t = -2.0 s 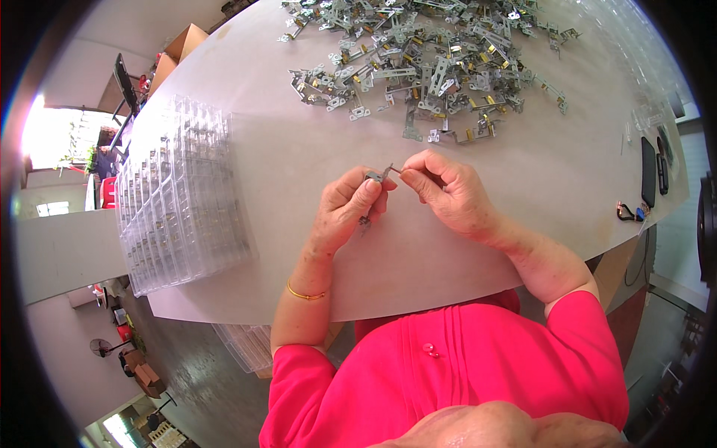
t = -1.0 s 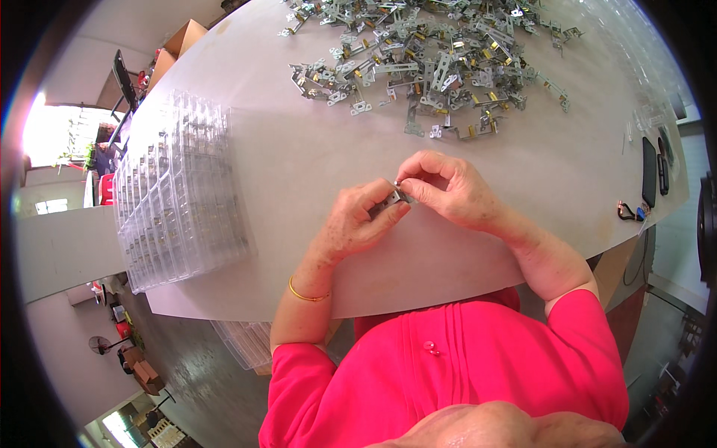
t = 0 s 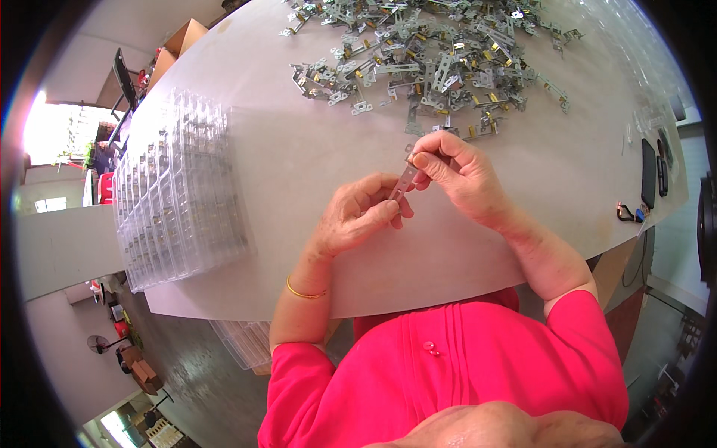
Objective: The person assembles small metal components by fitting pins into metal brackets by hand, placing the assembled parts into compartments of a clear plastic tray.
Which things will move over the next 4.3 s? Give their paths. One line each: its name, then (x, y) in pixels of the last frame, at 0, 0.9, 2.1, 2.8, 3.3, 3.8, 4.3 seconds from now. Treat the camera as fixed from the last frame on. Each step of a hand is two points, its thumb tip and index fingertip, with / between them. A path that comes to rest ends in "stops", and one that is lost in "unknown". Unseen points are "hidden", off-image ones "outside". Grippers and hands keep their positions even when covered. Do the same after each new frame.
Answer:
thin metal pin: (410, 159) (399, 170) (403, 161) (407, 168) (413, 160) (407, 161) (407, 163)
bent metal bracket: (403, 181) (394, 167) (371, 174) (377, 168) (316, 152) (169, 228) (177, 220)
left hand: (396, 204)/(406, 186) (397, 195)/(389, 164) (365, 185)/(359, 175) (374, 173)/(367, 166) (314, 161)/(305, 157) (167, 216)/(165, 219) (183, 210)/(178, 216)
right hand: (418, 158)/(414, 159) (412, 182)/(415, 177) (415, 166)/(412, 168) stops

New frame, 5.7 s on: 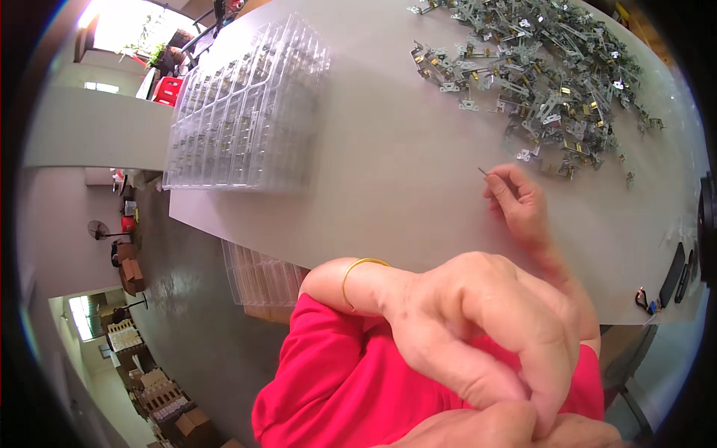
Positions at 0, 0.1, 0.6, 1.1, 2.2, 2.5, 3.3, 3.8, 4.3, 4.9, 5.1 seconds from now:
bent metal bracket: hidden hidden hidden hidden hidden hidden (401, 71) (432, 157) (440, 146) (451, 166) (452, 165)
left hand: (497, 423)/(519, 419) (500, 425)/(519, 399) (495, 410)/(497, 404) (504, 193)/(516, 218) (577, 397)/(585, 372) (490, 176)/(499, 155) (404, 83)/(402, 80) (420, 162)/(417, 154) (447, 155)/(430, 148) (462, 177)/(450, 164) (460, 177)/(446, 163)

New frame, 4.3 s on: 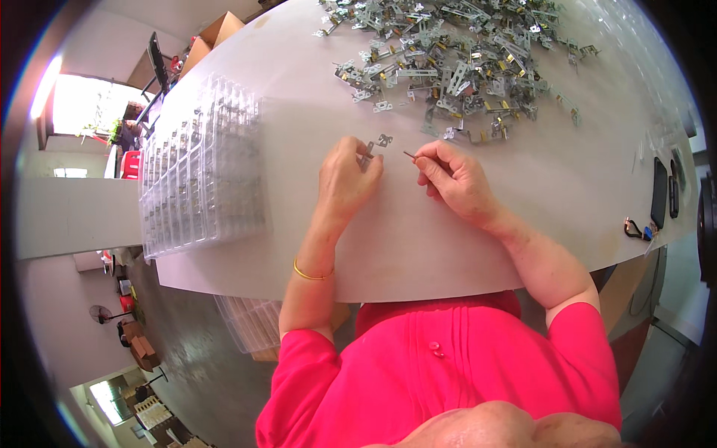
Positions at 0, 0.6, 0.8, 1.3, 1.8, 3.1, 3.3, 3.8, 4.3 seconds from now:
thin metal pin: (411, 156) (413, 157) (413, 159) (411, 159) (429, 146) (418, 158) (428, 148) (413, 174) (440, 133)
bent metal bracket: (371, 151) (385, 167) (385, 166) (394, 172) (406, 176) (398, 179) (403, 190) (400, 177) (400, 154)
left hand: (380, 157)/(363, 157) (398, 174)/(383, 165) (396, 174)/(379, 165) (399, 178)/(390, 169) (408, 187)/(398, 178) (404, 188)/(393, 177) (409, 198)/(401, 185) (405, 189)/(396, 183) (380, 164)/(392, 141)
right hand: (420, 163)/(416, 166) (422, 166)/(419, 167) (422, 167)/(421, 168) (420, 170)/(416, 160) (430, 159)/(433, 157) (427, 163)/(418, 168) (430, 159)/(425, 164) (419, 183)/(419, 179) (446, 141)/(436, 141)

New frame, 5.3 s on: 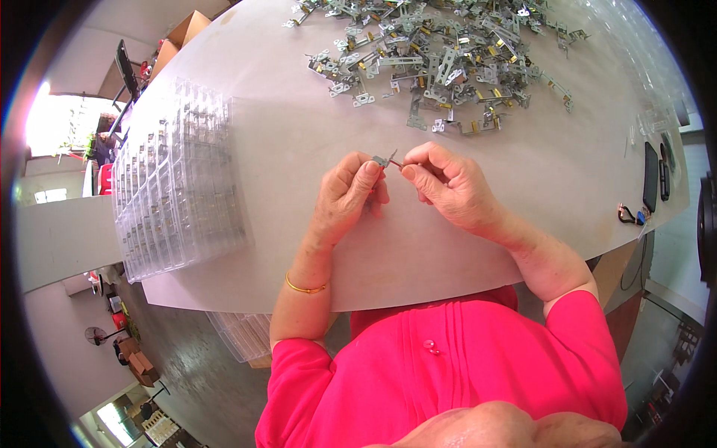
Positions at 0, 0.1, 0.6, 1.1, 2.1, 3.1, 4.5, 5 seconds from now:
thin metal pin: (397, 164) (398, 163) (396, 172) (402, 157) (399, 165) (413, 143) (401, 166) (402, 158)
bent metal bracket: (379, 168) (378, 168) (382, 174) (369, 166) (396, 181) (402, 168) hidden (368, 155)
left hand: (373, 160)/(381, 179) (373, 162)/(378, 178) (389, 174)/(383, 179) (355, 153)/(370, 176) (395, 185)/(387, 190) (385, 184)/(392, 178) unknown
right hand: (408, 173)/(406, 172) (410, 172)/(408, 164) (408, 176)/(406, 171) (411, 166)/(411, 169) (414, 171)/(400, 171) (420, 150)/(416, 153) (410, 171)/(413, 168) (413, 167)/(415, 168)

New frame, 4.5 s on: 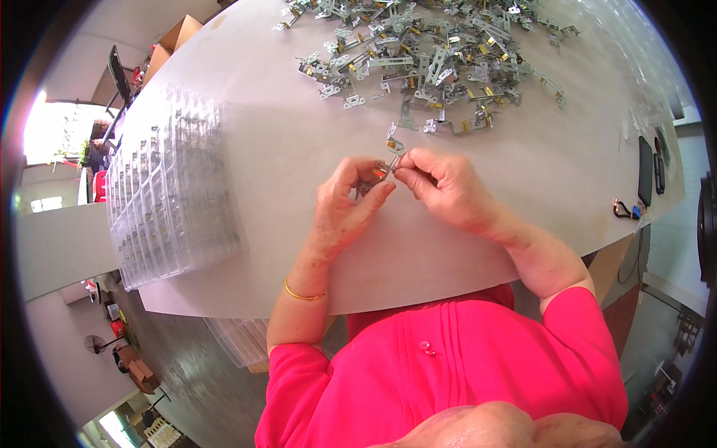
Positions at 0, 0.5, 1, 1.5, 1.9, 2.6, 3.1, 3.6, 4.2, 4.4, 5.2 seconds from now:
thin metal pin: (393, 168) (394, 160) (394, 159) (392, 155) (403, 153) (404, 147) (405, 150) (400, 153) (396, 154) (394, 155) (391, 160)
bent metal bracket: hidden (360, 157) (344, 157) (336, 154) (351, 154) (287, 149) (147, 138) (163, 116) hidden hidden hidden
right hand: (403, 172)/(406, 169) (406, 168)/(408, 169) (403, 167)/(405, 169) (400, 163)/(402, 166) (410, 160)/(413, 165) (411, 153)/(414, 159) (411, 155)/(414, 160) (407, 157)/(410, 162) (407, 158)/(410, 163) (402, 161)/(404, 164) (401, 168)/(403, 170)

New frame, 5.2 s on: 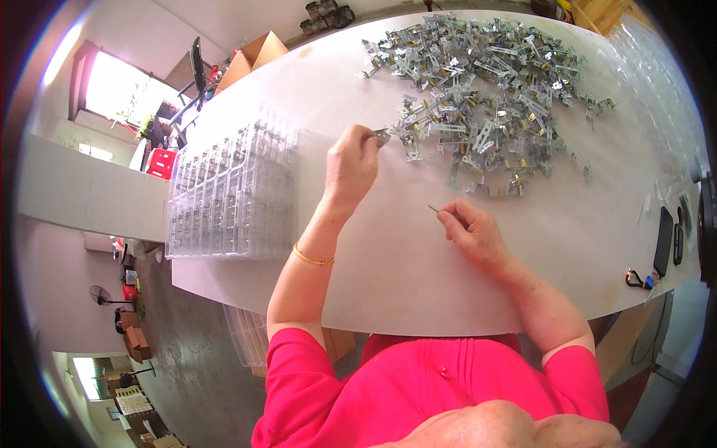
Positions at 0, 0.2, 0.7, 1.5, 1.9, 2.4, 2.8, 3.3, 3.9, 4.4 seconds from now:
thin metal pin: (435, 209) (435, 208) (439, 201) (437, 203) (443, 200) (438, 206) (436, 208) (434, 211) (449, 198) (440, 206)
bent metal bracket: (379, 136) (380, 163) (371, 169) (367, 153) stops
bent metal bracket: hidden (385, 178) (377, 201) (387, 184) (421, 201) (411, 212) (411, 213) (425, 221) (414, 212) (412, 213)
left hand: (375, 139)/(372, 138) (357, 150)/(358, 153) (345, 163)/(350, 168) (383, 193)/(379, 185) (422, 214)/(411, 208) (421, 222)/(419, 201) (420, 222)/(419, 197) (419, 225)/(427, 204) (425, 224)/(422, 205) (423, 219)/(420, 199)
right hand: (441, 217)/(443, 219) (442, 216)/(444, 219) (445, 210)/(446, 215) (445, 211)/(446, 215) (448, 208)/(447, 211) (446, 214)/(444, 216) (442, 218)/(442, 217) (439, 222)/(439, 214) (455, 205)/(455, 210) (445, 213)/(447, 219)

